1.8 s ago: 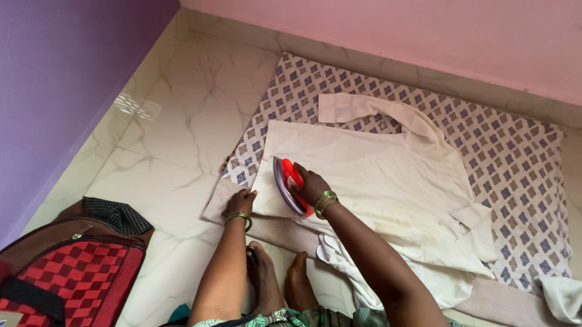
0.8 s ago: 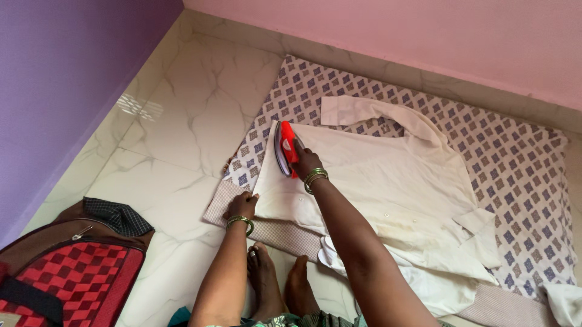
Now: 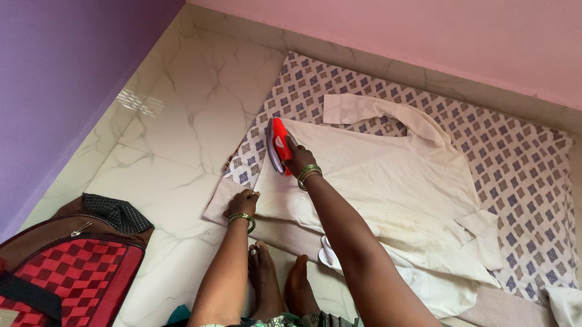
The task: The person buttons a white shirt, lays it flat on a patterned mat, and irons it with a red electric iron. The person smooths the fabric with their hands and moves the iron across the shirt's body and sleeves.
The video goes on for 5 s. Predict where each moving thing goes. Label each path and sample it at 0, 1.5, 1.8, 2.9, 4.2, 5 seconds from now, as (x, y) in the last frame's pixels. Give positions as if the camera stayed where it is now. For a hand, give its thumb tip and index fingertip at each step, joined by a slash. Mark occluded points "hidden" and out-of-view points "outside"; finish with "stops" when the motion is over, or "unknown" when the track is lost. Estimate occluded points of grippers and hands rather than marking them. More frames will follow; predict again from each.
red electric iron: (279, 145) (302, 177) (322, 180) (387, 200) (386, 189) (391, 198)
left hand: (259, 194)/(255, 197) (263, 186)/(255, 188) (257, 186)/(251, 189) (251, 192)/(243, 195) (286, 147)/(272, 132) (341, 205)/(337, 183)
right hand: (284, 164)/(287, 135) (300, 199)/(310, 168) (320, 200)/(330, 173) (384, 222)/(402, 196) (386, 218)/(403, 199) (385, 225)/(402, 206)

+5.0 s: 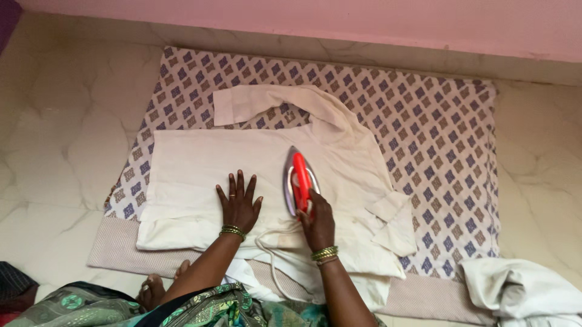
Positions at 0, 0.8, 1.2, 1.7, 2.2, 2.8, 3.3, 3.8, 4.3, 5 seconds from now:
red electric iron: (300, 183) (348, 185) (377, 175) (389, 184) (373, 184) (324, 167) (292, 167) (281, 160) (260, 158) (233, 156)
left hand: (261, 198)/(252, 175) (275, 204)/(264, 180) (276, 204)/(266, 181) (272, 203)/(264, 178) (207, 198)/(192, 181) (210, 201)/(194, 183) (210, 201)/(194, 183) (205, 202)/(190, 183) (201, 203)/(185, 184) (200, 204)/(184, 184)
right hand: (298, 212)/(311, 190) (343, 210)/(363, 193) (370, 194)/(394, 181) (378, 202)/(403, 191) (370, 206)/(392, 192) (338, 189)/(345, 166) (308, 188)/(311, 164) (292, 182)/(298, 157) (273, 180)/(276, 155) (248, 177)/(249, 153)

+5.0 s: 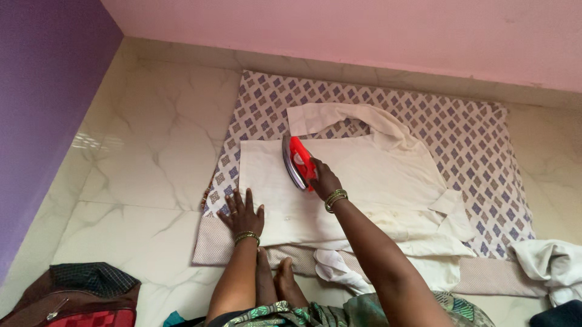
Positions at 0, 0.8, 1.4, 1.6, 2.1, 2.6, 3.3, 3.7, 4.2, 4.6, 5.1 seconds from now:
red electric iron: (298, 163) (272, 167) (260, 164) (257, 169) (258, 172) (253, 184) (261, 190) (282, 187) (334, 178) (370, 177) (408, 186)
left hand: (261, 207)/(247, 189) (261, 208)/(245, 190) (257, 207)/(234, 191) (248, 208)/(233, 197) (235, 206)/(231, 204) (238, 209)/(235, 209) (238, 210)/(234, 210) stops
right hand: (311, 182)/(313, 160) (287, 184)/(285, 162) (275, 181)/(272, 159) (273, 186)/(269, 164) (274, 189)/(271, 167) (268, 203)/(265, 180) (274, 211)/(273, 187) (294, 206)/(295, 183) (342, 196)/(349, 178) (376, 196)/(385, 178) (409, 203)/(423, 188)

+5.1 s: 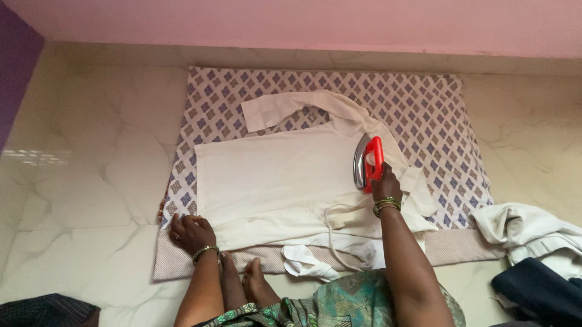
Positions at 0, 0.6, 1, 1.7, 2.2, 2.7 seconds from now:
red electric iron: (369, 163) (386, 148) (392, 165) (396, 157) (376, 172) (348, 165)
left hand: (200, 219)/(195, 219) (199, 219)/(195, 219) (227, 207)/(220, 199) (259, 216)/(247, 196) stops
right hand: (372, 180)/(385, 163) (389, 164)/(400, 149) (395, 183)/(407, 167) (395, 176)/(412, 162) (389, 190)/(394, 170) (370, 176)/(372, 159)

